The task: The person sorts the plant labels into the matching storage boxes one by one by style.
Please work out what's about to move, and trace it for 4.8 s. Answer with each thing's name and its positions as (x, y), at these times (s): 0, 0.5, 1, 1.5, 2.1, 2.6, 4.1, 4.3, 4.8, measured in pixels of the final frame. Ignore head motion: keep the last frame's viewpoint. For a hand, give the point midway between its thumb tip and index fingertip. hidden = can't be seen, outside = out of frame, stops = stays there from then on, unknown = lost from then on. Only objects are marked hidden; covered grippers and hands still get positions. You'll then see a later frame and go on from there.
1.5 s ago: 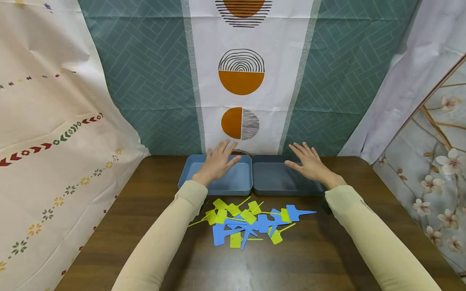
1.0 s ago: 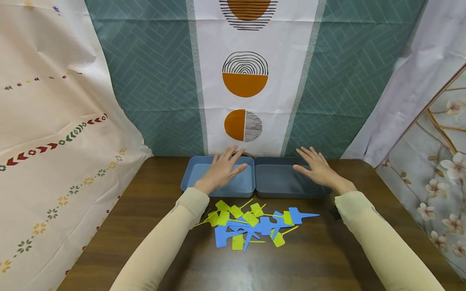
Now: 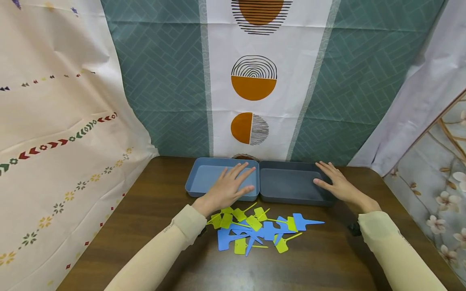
left hand: (252, 178) (255, 192) unknown
right hand: (315, 172) (321, 173) (327, 173) (332, 172) (332, 175) (332, 179) unknown

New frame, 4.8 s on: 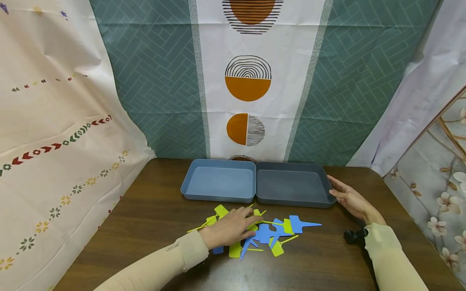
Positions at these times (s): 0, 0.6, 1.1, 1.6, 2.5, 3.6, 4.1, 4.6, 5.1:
yellow-green plant label with thin stem: (253, 227) (254, 223) (254, 222) (254, 219) (255, 216) (236, 188) (228, 179) (218, 172) (212, 169)
left hand: (257, 227) (257, 226) (257, 225) (256, 220) (250, 213) (235, 185) (227, 175) (216, 167) (211, 164)

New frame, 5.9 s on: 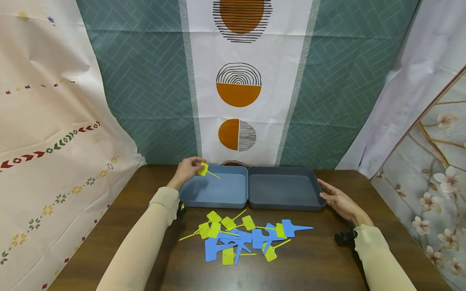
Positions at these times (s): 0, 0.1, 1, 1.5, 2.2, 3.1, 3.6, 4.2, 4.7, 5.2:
yellow-green plant label with thin stem: (205, 170) (205, 170) (208, 170) (208, 169) (210, 172) (206, 180) stops
left hand: (202, 165) (203, 164) (205, 165) (206, 163) (208, 166) (208, 164) (211, 165) (216, 172) (219, 187) (216, 202)

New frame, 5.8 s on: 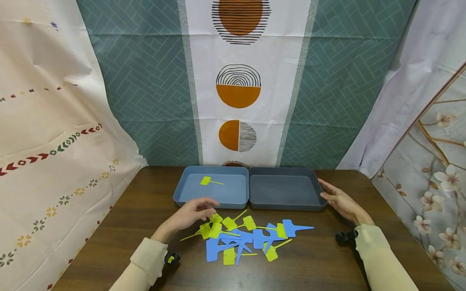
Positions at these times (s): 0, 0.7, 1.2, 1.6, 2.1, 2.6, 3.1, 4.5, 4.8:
yellow-green plant label with thin stem: (216, 230) (216, 230) (216, 230) (216, 230) (215, 229) (215, 222) (213, 215) (206, 172) (205, 168)
left hand: (214, 210) (215, 223) (214, 228) (215, 228) (215, 227) (214, 219) (213, 211) (205, 168) (203, 164)

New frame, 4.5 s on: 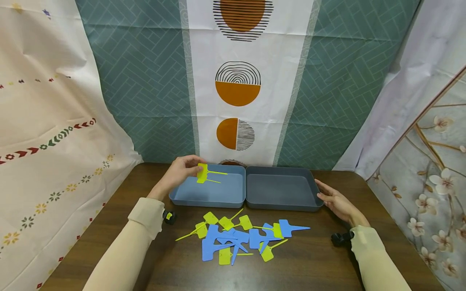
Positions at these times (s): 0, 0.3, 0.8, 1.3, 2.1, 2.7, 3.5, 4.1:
yellow-green plant label with thin stem: (204, 171) (202, 166) (201, 165) (203, 166) (202, 176) (200, 178) (202, 183) (202, 183)

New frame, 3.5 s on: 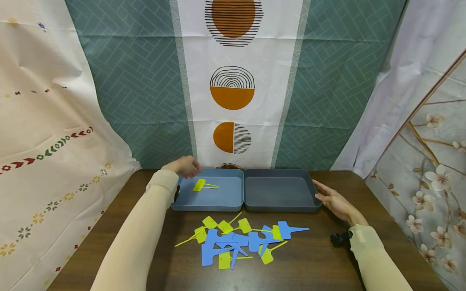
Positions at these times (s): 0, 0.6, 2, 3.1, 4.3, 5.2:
left hand: (196, 173) (199, 171) (202, 196) (208, 226) (209, 254) (208, 247)

